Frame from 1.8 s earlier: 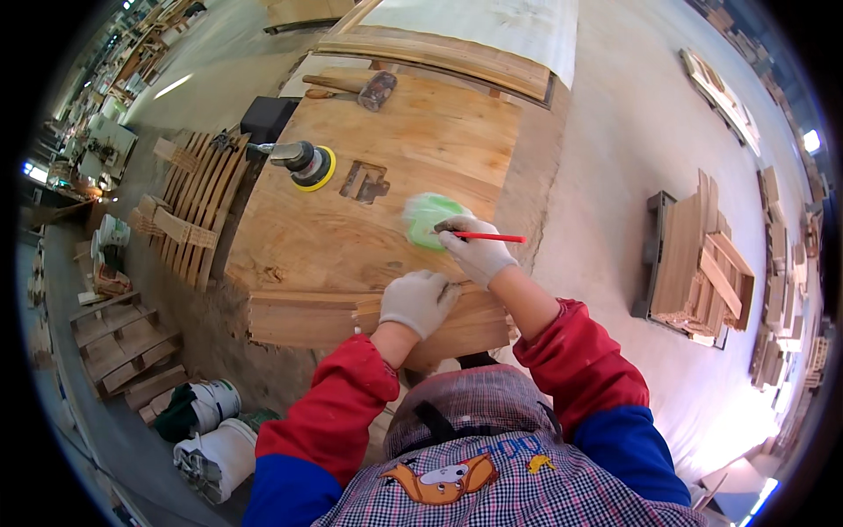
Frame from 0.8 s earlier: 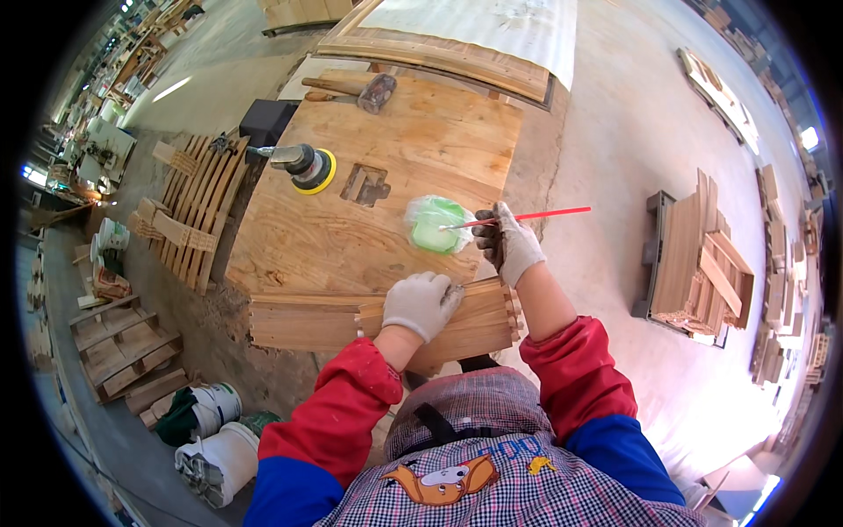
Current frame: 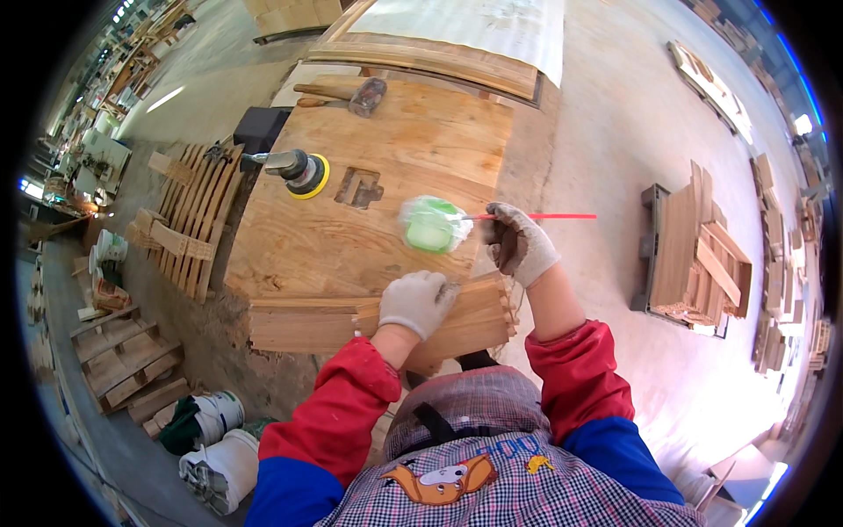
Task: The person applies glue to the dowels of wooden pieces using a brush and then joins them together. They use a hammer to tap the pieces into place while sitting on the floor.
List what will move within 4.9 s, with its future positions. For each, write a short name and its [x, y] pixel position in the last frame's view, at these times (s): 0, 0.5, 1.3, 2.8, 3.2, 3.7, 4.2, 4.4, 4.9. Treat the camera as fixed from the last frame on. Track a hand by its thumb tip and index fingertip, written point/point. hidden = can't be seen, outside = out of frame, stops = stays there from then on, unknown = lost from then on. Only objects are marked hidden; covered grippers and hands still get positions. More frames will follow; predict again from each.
red-handled glue brush: [526, 216] [579, 284] [572, 270] [574, 282] [579, 280] [577, 282] [576, 277] [576, 287] [578, 293]
right hand: [502, 209]/[493, 211] [544, 272]/[538, 275] [525, 262]/[522, 268] [537, 271]/[531, 274] [541, 267]/[534, 271] [533, 275]/[528, 282] [527, 272]/[522, 280] [532, 282]/[525, 291] [537, 281]/[530, 287]

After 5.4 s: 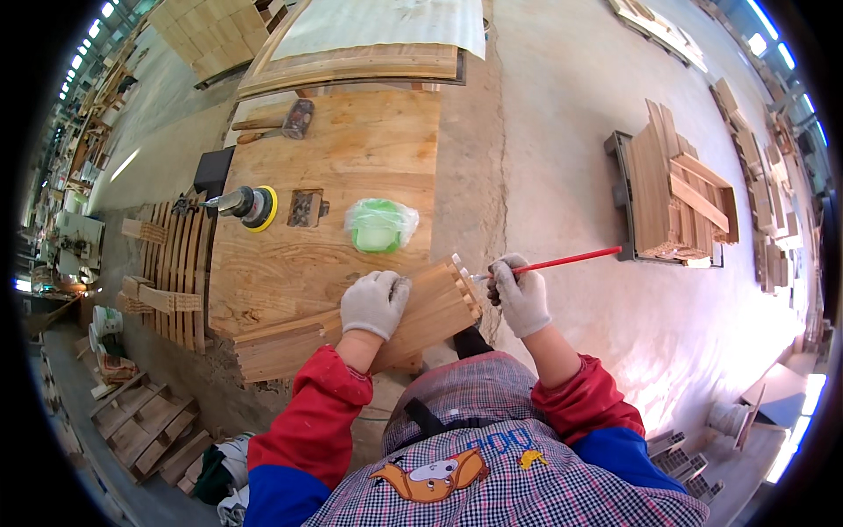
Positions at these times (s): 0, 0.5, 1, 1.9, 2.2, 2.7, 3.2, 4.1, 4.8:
red-handled glue brush: [547, 263] [540, 256] [545, 288] [553, 299] [550, 311] [554, 302] [551, 289] [547, 271] [453, 219]
right hand: [496, 266]/[494, 272] [491, 266]/[488, 273] [499, 281]/[495, 284] [507, 293]/[503, 295] [504, 304]/[501, 299] [504, 301]/[498, 300] [497, 286]/[489, 284] [493, 271]/[485, 271] [407, 236]/[406, 232]

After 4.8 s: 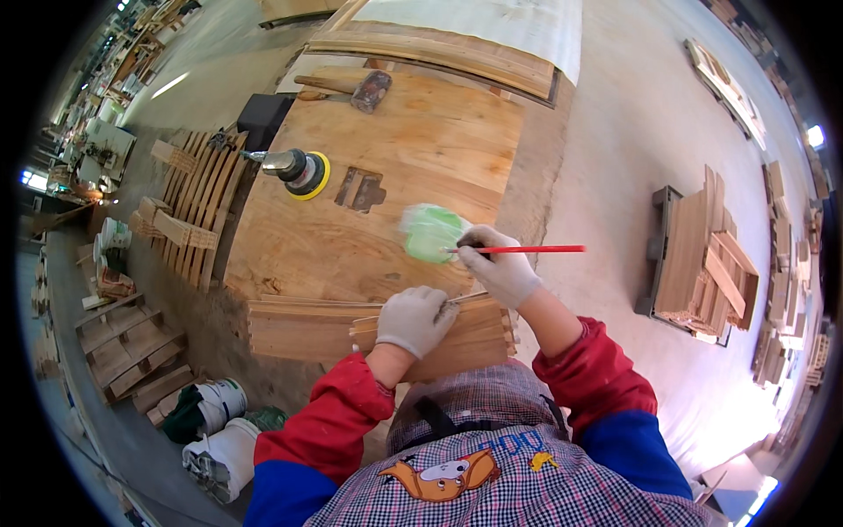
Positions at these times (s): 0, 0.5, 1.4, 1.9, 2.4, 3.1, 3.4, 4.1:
red-handled glue brush: [514, 249] [505, 232] [514, 227] [565, 254] [588, 315] [587, 317] stops
stack of short dovetailed boards: [435, 339] [437, 340] [434, 339] [437, 331] [443, 324] [442, 321] [443, 321] hidden
left hand: [454, 308]/[442, 306] [456, 308]/[445, 306] [452, 306]/[446, 301] [450, 297]/[445, 291] [463, 288]/[455, 286] stops
right hand: [464, 253]/[462, 247] [458, 244]/[454, 240] [485, 224]/[475, 223] [557, 244]/[538, 244] [558, 297]/[550, 297] [556, 294]/[547, 292] [551, 299]/[542, 299] [550, 299]/[542, 295]

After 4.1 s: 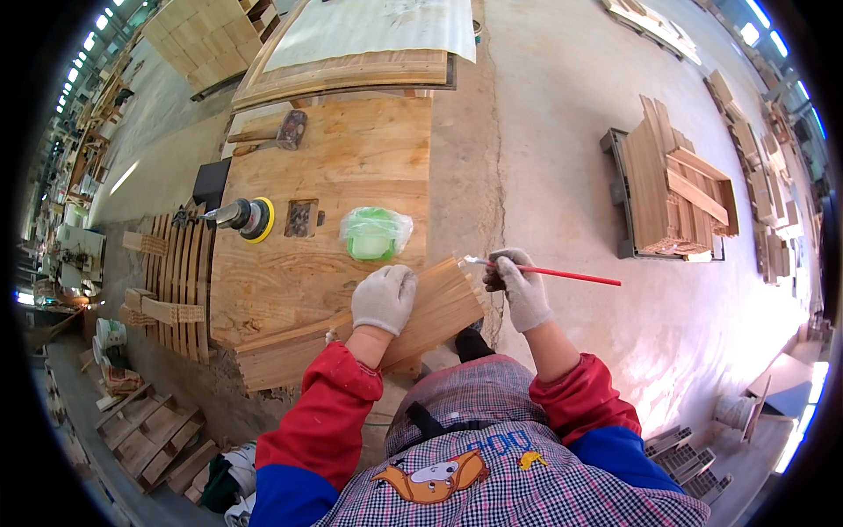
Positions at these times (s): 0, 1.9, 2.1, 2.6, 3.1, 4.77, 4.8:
red-handled glue brush: [544, 271] [550, 281] [544, 296] [556, 296] [551, 281] [554, 330] [556, 332]
right hand: [501, 260]/[494, 260] [501, 277]/[497, 278] [499, 284]/[494, 283] [505, 291]/[497, 290] [501, 287]/[495, 294] [510, 317]/[502, 310] [511, 317]/[504, 311]

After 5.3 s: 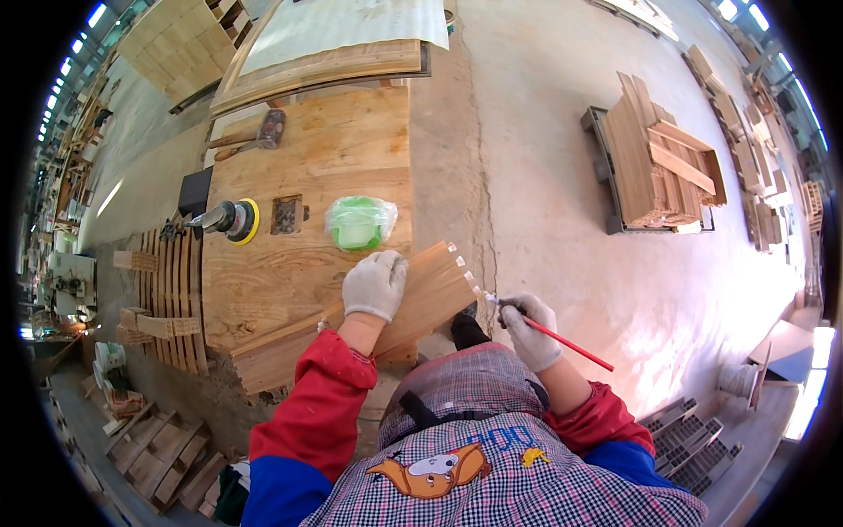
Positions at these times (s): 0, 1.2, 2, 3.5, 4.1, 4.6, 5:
red-handled glue brush: [549, 332] [557, 325] [551, 285] [517, 211] [406, 198] [392, 209] [390, 215]
stack of short dovetailed boards: [400, 302] [401, 299] [399, 301] [401, 316] [404, 316] [406, 315] [415, 317]
left hand: [403, 262]/[397, 263] [403, 261]/[396, 263] [403, 264]/[397, 265] [454, 294]/[457, 262] [409, 325]/[391, 298] [410, 323]/[392, 297] [440, 354]/[430, 330]
right hand: [508, 308]/[503, 303] [510, 312]/[504, 304] [501, 282]/[491, 279] [509, 212]/[490, 212] [407, 217]/[398, 222] [412, 235]/[399, 212] [476, 259]/[456, 256]

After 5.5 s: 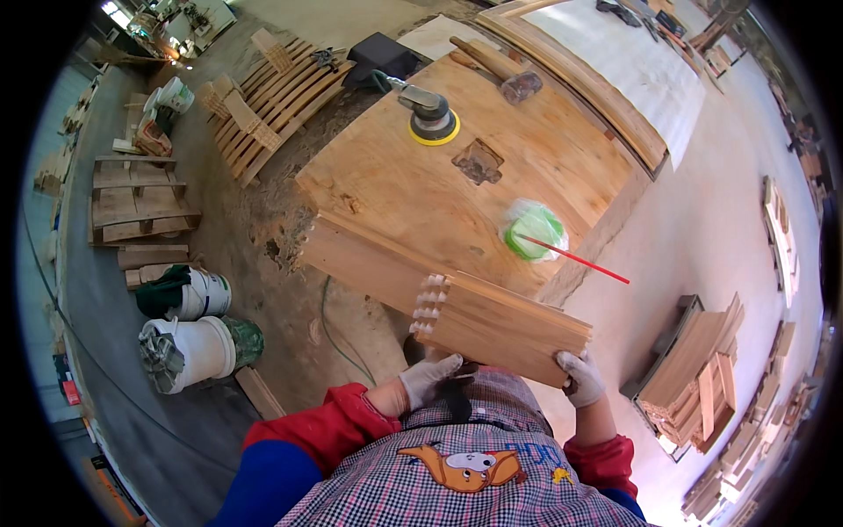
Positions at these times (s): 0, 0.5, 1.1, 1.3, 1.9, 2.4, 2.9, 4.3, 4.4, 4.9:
stack of short dovetailed boards: [502, 328] [323, 295] [239, 384] [220, 381] [207, 309] [209, 323] [191, 352] [198, 107] [216, 77] outside
stack of long grooved boards: [402, 273] [402, 273] [431, 272] [426, 291] [419, 306] [414, 306] [374, 278] [325, 112] [324, 95] [395, 58]
left hand: [457, 355]/[471, 353] [275, 303]/[311, 279] [212, 396]/[226, 364] [216, 355]/[239, 328] [247, 281]/[278, 268] [223, 301]/[251, 288] [183, 373]/[195, 350] [184, 108]/[203, 100] [202, 74]/[219, 74] outside
right hand: [561, 356]/[556, 338] [404, 376]/[402, 296] [431, 262]/[450, 241] [429, 287]/[446, 265] [415, 311]/[438, 294] [411, 311]/[432, 292] [375, 273]/[410, 260] [323, 108]/[363, 130] [320, 96]/[352, 120] [395, 64]/[406, 83]

